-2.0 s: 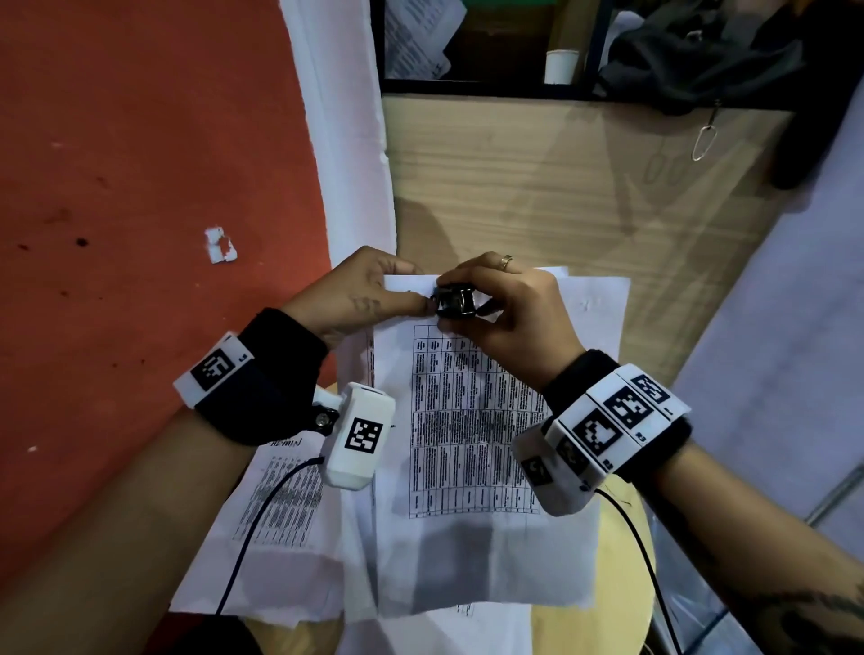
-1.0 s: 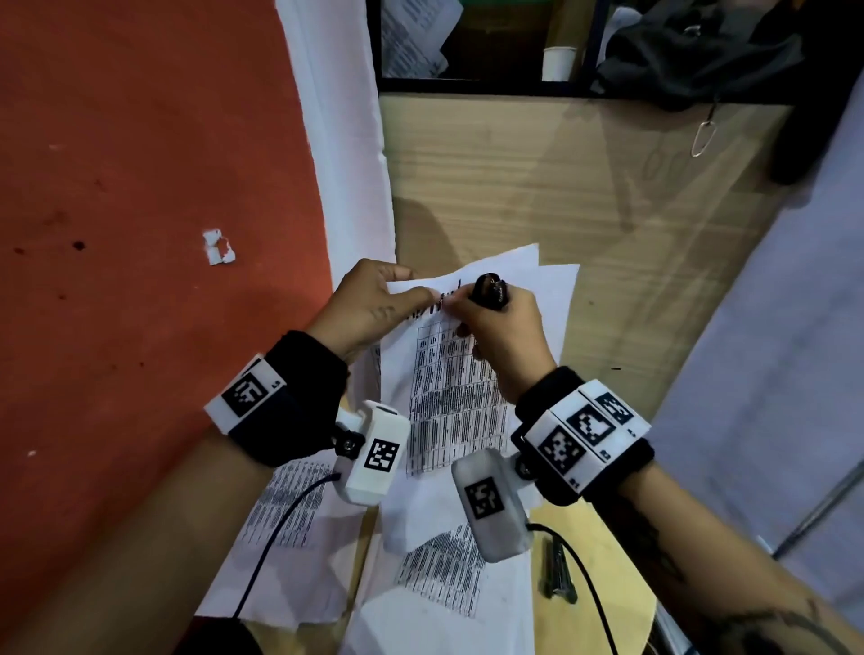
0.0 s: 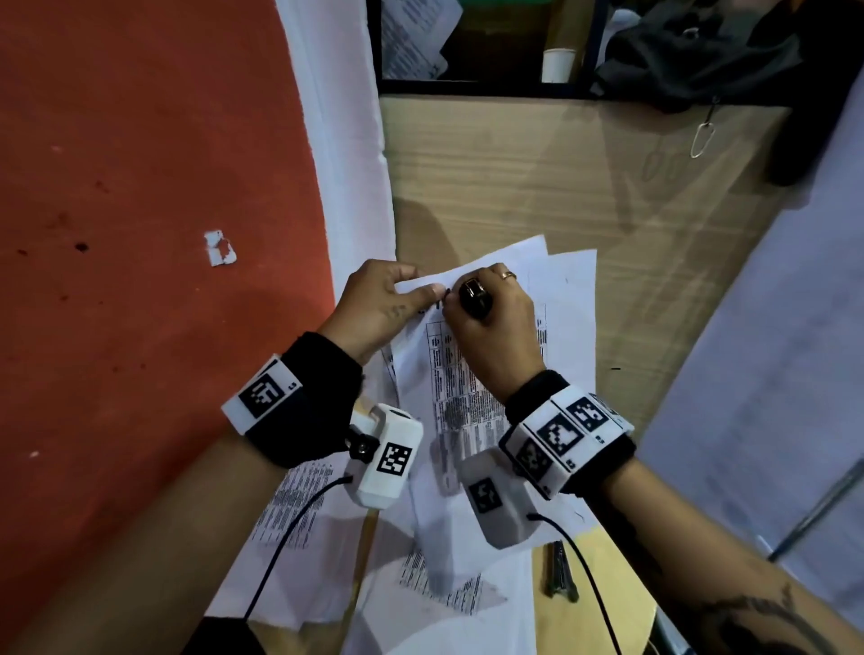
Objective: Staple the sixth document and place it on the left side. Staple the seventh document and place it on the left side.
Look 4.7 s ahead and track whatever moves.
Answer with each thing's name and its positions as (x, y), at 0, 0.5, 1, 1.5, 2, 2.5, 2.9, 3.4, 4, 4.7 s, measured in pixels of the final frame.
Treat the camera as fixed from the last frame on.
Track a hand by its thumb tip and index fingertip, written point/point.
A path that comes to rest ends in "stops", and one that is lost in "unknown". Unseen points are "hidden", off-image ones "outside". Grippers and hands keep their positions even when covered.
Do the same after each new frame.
black staple remover: (474, 297) (466, 321) (482, 367) (534, 356) (564, 331) (541, 401) (503, 588) (503, 595) (503, 604) (540, 511)
printed ADMIN document: (479, 398) (483, 399) (455, 381) (430, 364) (452, 368) (358, 389) (287, 487) (312, 501) (307, 508) (307, 508)
printed ADMIN document: (443, 583) (443, 583) (443, 583) (443, 583) (443, 583) (443, 583) (443, 583) (443, 583) (443, 583) (460, 513)
left hand: (452, 285)/(443, 295) (463, 292)/(451, 314) (421, 270)/(411, 275) (405, 272)/(397, 277) (382, 312)/(378, 269) (309, 384)/(305, 375) (252, 470)/(237, 480) (308, 464)/(292, 446) (431, 502)/(411, 501) (423, 474)/(416, 451)
right hand: (448, 292)/(452, 295) (448, 320)/(461, 309) (461, 377)/(476, 388) (501, 359)/(523, 341) (529, 328)/(544, 326) (512, 401)/(514, 399) (497, 599)/(492, 584) (502, 590)/(509, 588) (504, 599)/(500, 595) (531, 515)/(526, 521)

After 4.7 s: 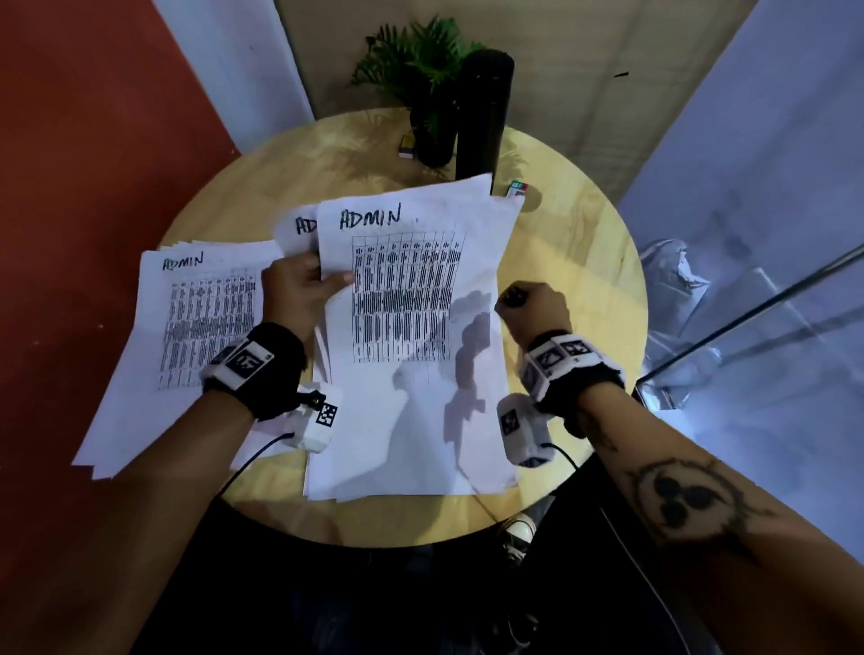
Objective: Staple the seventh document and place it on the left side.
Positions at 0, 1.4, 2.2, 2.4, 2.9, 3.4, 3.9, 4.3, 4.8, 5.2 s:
black staple remover: (514, 297) (654, 13) outside hidden outside hidden hidden hidden hidden hidden
printed ADMIN document: (408, 324) (338, 80) hidden hidden hidden hidden hidden hidden hidden hidden
left hand: (352, 281)/(337, 251) outside unknown
right hand: (503, 304)/(497, 313) outside outside unknown

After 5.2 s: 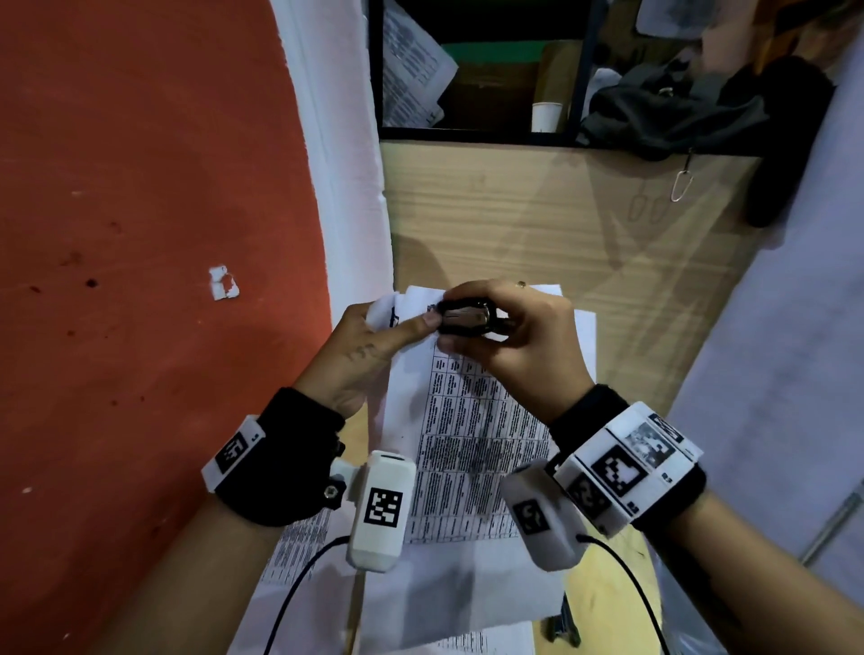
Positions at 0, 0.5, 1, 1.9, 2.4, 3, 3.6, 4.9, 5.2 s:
black staple remover: (467, 316) (475, 305) (478, 349) (496, 329) (479, 317) (481, 322) (498, 312) (515, 391) (545, 377)
printed ADMIN document: (475, 452) (463, 431) (441, 413) (467, 421) (486, 438) (485, 450) (475, 450) (448, 405) (467, 377)
left hand: (439, 314)/(447, 303) (442, 294)/(441, 301) (431, 310)/(413, 330) (466, 318)/(449, 314) (471, 315)/(465, 313) (467, 327)/(466, 324) (470, 319)/(467, 316) (416, 320)/(414, 314) (397, 383)/(357, 331)
right hand: (438, 340)/(443, 300) (437, 330)/(453, 295) (449, 370)/(465, 331) (468, 367)/(472, 322) (461, 339)/(463, 289) (465, 340)/(462, 304) (461, 339)/(475, 297) (504, 420)/(491, 385) (538, 397)/(523, 369)

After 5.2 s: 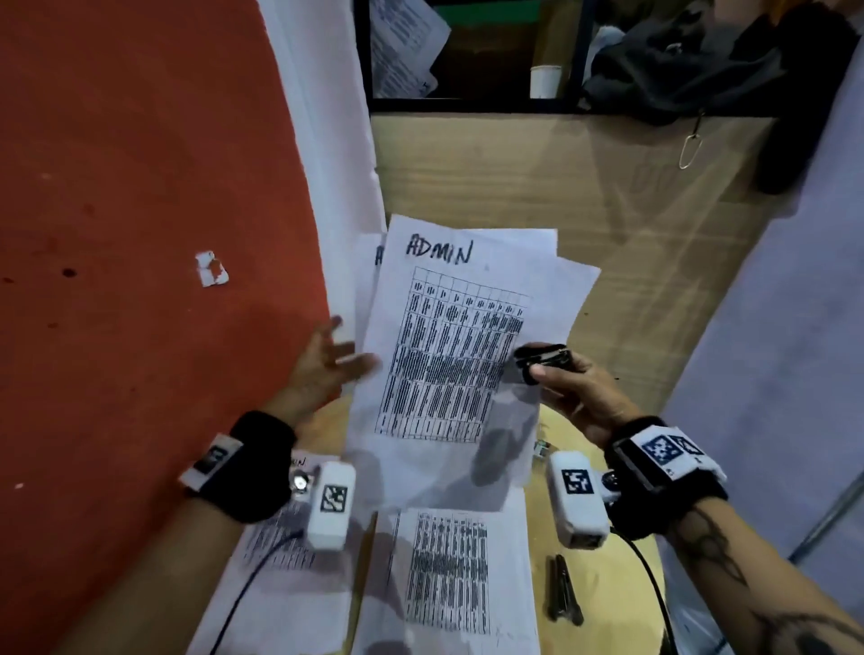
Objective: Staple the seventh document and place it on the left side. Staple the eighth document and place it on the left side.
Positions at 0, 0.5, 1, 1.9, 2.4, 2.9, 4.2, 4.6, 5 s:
black staple remover: (543, 359) (520, 481) (482, 613) (489, 608) (532, 488) (544, 463) (592, 380) (523, 321) (465, 315)
printed ADMIN document: (452, 365) (329, 455) (310, 502) (306, 630) stops
printed ADMIN document: (447, 575) (447, 575) (447, 575) (447, 575) (469, 528) (476, 502) (499, 438) (495, 431) (499, 456)
left hand: (386, 370)/(346, 315) (277, 445)/(267, 438) (260, 511)/(238, 503) (409, 520)/(396, 527) (424, 495)/(421, 489) (406, 449)/(378, 442) (439, 332)/(443, 327) (434, 314)/(437, 308) (438, 306)/(439, 310)
right hand: (536, 381)/(520, 351) (502, 499)/(507, 486) (469, 641)/(478, 612) (471, 629)/(484, 605) (513, 492)/(525, 484) (546, 466)/(536, 457) (579, 403)/(568, 365) (488, 350)/(505, 294) (443, 346)/(446, 288)

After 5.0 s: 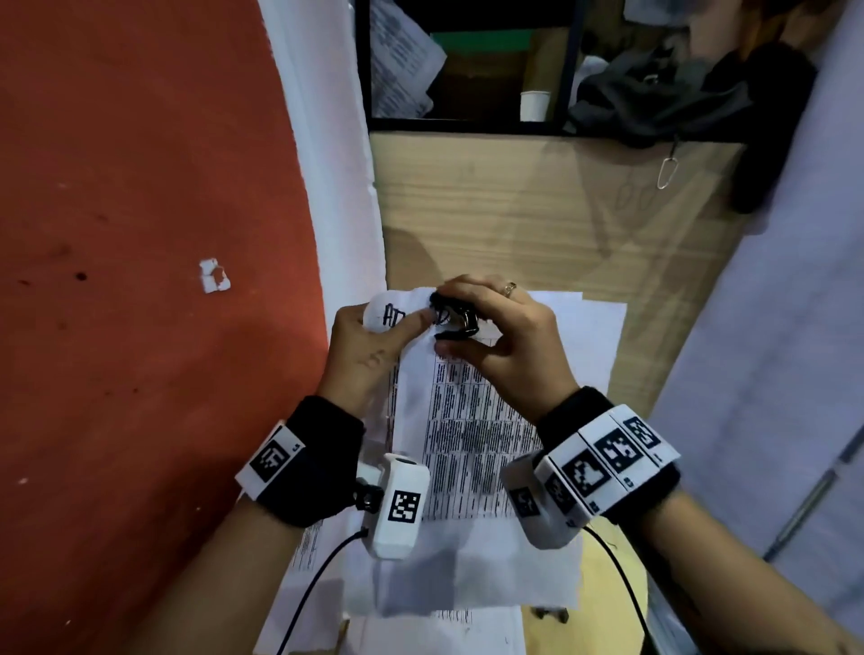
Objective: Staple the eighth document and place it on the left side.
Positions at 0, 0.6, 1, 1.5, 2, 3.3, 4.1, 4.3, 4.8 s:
black staple remover: (455, 316) (456, 317) (458, 317) (456, 322) (469, 313) (494, 328) (474, 315) stops
printed ADMIN document: (483, 439) (491, 447) (485, 449) (490, 461) (492, 460) (471, 406) (493, 431) (496, 443) (482, 438)
left hand: (431, 308)/(432, 311) (441, 303)/(442, 296) (444, 308)/(446, 302) (438, 311)/(434, 315) (441, 314)/(439, 307) (438, 325)/(402, 235) (472, 310)/(462, 312) (478, 312)/(470, 309) (476, 309)/(461, 314)
right hand: (435, 343)/(438, 291) (435, 338)/(442, 289) (436, 341)/(441, 288) (434, 338)/(440, 304) (438, 335)/(447, 293) (465, 362)/(476, 329) (451, 343)/(460, 286) (455, 343)/(459, 290) (457, 341)/(454, 294)

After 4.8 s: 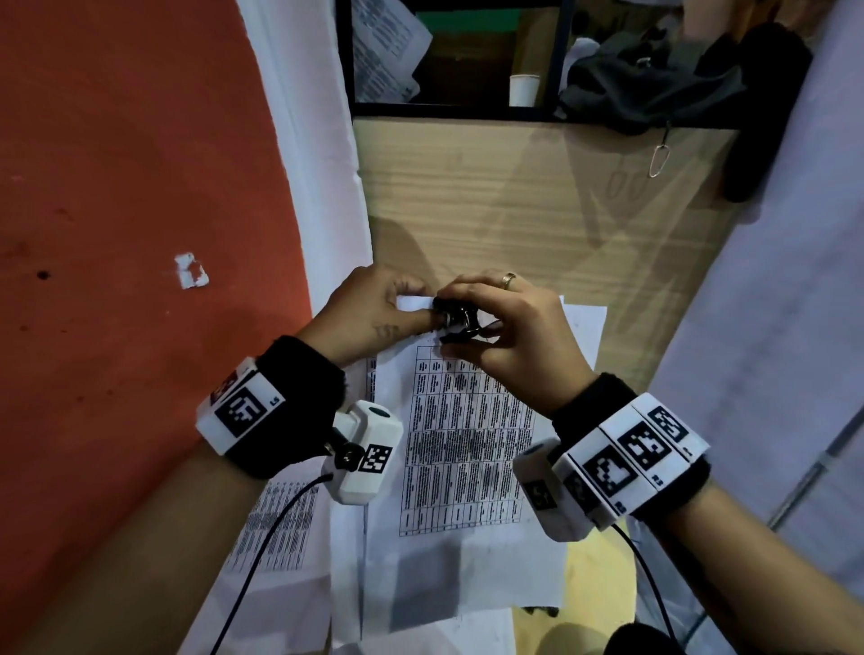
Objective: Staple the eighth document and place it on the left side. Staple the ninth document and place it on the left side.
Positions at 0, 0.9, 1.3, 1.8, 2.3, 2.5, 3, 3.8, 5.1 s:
black staple remover: (456, 319) (462, 318) (460, 316) (467, 313) (473, 313) (486, 329) (518, 390) (490, 413) (463, 597)
printed ADMIN document: (467, 446) (487, 449) (497, 454) (490, 452) (482, 451) (458, 445) (415, 415) (408, 414) (267, 527)
left hand: (459, 312)/(445, 315) (467, 317)/(447, 323) (451, 312)/(450, 320) (451, 315)/(438, 326) (444, 312)/(429, 320) (421, 316)/(409, 318) (401, 321)/(396, 323) (356, 430)/(337, 412) (404, 529)/(367, 524)
right hand: (440, 345)/(436, 295) (441, 341)/(447, 296) (444, 329)/(447, 300) (438, 333)/(446, 298) (443, 325)/(458, 305) (465, 339)/(475, 323) (478, 411)/(491, 387) (476, 419)/(479, 408) (458, 628)/(467, 600)

